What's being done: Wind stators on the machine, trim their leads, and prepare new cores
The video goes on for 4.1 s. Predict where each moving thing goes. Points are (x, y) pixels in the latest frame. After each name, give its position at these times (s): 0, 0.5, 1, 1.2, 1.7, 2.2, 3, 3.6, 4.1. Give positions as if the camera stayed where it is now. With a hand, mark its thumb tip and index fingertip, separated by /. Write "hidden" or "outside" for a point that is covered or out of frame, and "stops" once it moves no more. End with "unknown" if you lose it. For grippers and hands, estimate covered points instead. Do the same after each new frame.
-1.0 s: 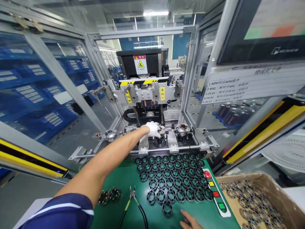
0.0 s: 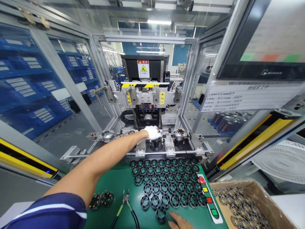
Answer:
copper-wound stator: (158, 132) (138, 158) (99, 206) (84, 226) (86, 221) (82, 227) outside outside outside
copper-wound stator: (180, 132) (180, 133) (170, 135) (165, 136) (100, 217) (99, 221) (97, 228) stops
black unwound stator core: (145, 202) (145, 202) (145, 202) (145, 202) (146, 202) (146, 202) (103, 132) (109, 132) (107, 133)
left hand: (160, 137)/(158, 134) (137, 165)/(136, 165) unknown

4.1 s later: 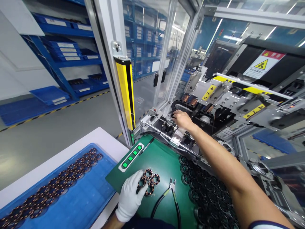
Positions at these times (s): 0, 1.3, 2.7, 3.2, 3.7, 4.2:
black unwound stator core: hidden outside (200, 131) stops
black unwound stator core: (202, 214) (202, 214) (202, 214) (202, 214) (203, 213) (217, 189)
right hand: (170, 120)/(170, 115) outside (195, 131)/(195, 128) (198, 136)/(195, 131) (208, 215)/(206, 205) (226, 199)/(222, 194)

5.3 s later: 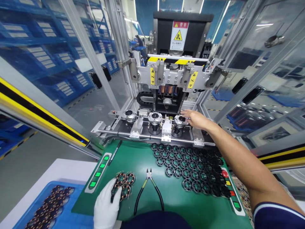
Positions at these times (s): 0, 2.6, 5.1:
black unwound stator core: (187, 185) (211, 119) (209, 122)
right hand: (184, 121)/(181, 119) (207, 120)/(206, 118) unknown

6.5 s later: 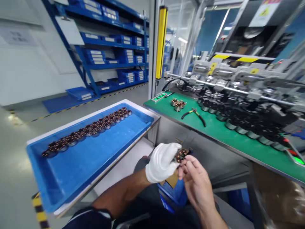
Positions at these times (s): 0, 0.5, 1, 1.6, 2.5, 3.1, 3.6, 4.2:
copper-wound stator: (182, 156) (183, 161) (178, 153) (185, 161) (188, 171) (186, 168) (188, 169) (189, 176)
left hand: (179, 158)/(182, 147) (180, 162)/(185, 152) (181, 160)/(172, 136) (190, 168)/(188, 153) (189, 176)/(191, 158) (188, 175)/(187, 160) (191, 176)/(191, 162) (191, 182)/(197, 174)
right hand: (187, 162)/(184, 159) (183, 162)/(182, 172) (187, 176)/(183, 178) (189, 179)/(188, 178) (199, 172)/(202, 165) (199, 180)/(200, 176) (199, 182)/(201, 180) (206, 179)/(205, 182)

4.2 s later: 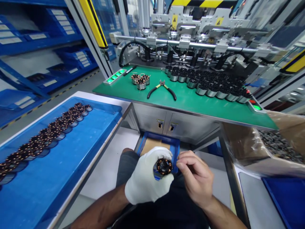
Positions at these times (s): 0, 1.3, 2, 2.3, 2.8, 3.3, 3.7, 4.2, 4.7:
copper-wound stator: (163, 167) (165, 170) (171, 168) (170, 162) (174, 179) (175, 173) (175, 157) (171, 176) (175, 165)
left hand: (167, 171)/(171, 161) (175, 177)/(180, 169) (168, 165)/(172, 157) (170, 175)/(175, 159) (167, 161)/(177, 168) (159, 157)/(165, 156) (180, 175)/(180, 153) (166, 155)/(179, 184) (176, 181)/(172, 157)
right hand: (180, 163)/(179, 168) (181, 177)/(175, 178) (188, 175)/(184, 180) (189, 166)/(184, 170) (191, 180)/(186, 181) (191, 168)/(187, 172) (193, 164)/(189, 167) (191, 171)/(186, 178) (189, 152)/(189, 165)

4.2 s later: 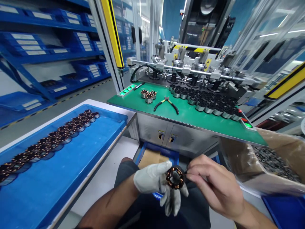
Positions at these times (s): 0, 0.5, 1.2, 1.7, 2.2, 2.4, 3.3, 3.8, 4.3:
copper-wound stator: (175, 177) (178, 169) (169, 167) (150, 159) (148, 159) (148, 158) (152, 160) (153, 162) (155, 166)
wire cutters with black and green handles: (166, 103) (166, 103) (166, 103) (164, 106) (180, 118) (186, 145) (169, 186) (175, 186) (174, 186)
left hand: (171, 159)/(181, 188) (178, 186)/(175, 163) (171, 176)/(169, 158) (152, 163)/(150, 153) (152, 166)/(148, 152) (150, 163)/(149, 152) (153, 165)/(153, 156) (153, 168)/(152, 153) (155, 172)/(153, 156)
right hand: (192, 173)/(188, 177) (190, 157)/(190, 168) (178, 164)/(179, 171) (150, 104)/(164, 97) (185, 128)/(181, 114) (188, 154)/(183, 136) (174, 200)/(163, 173) (179, 208)/(170, 177) (179, 215)/(169, 178)

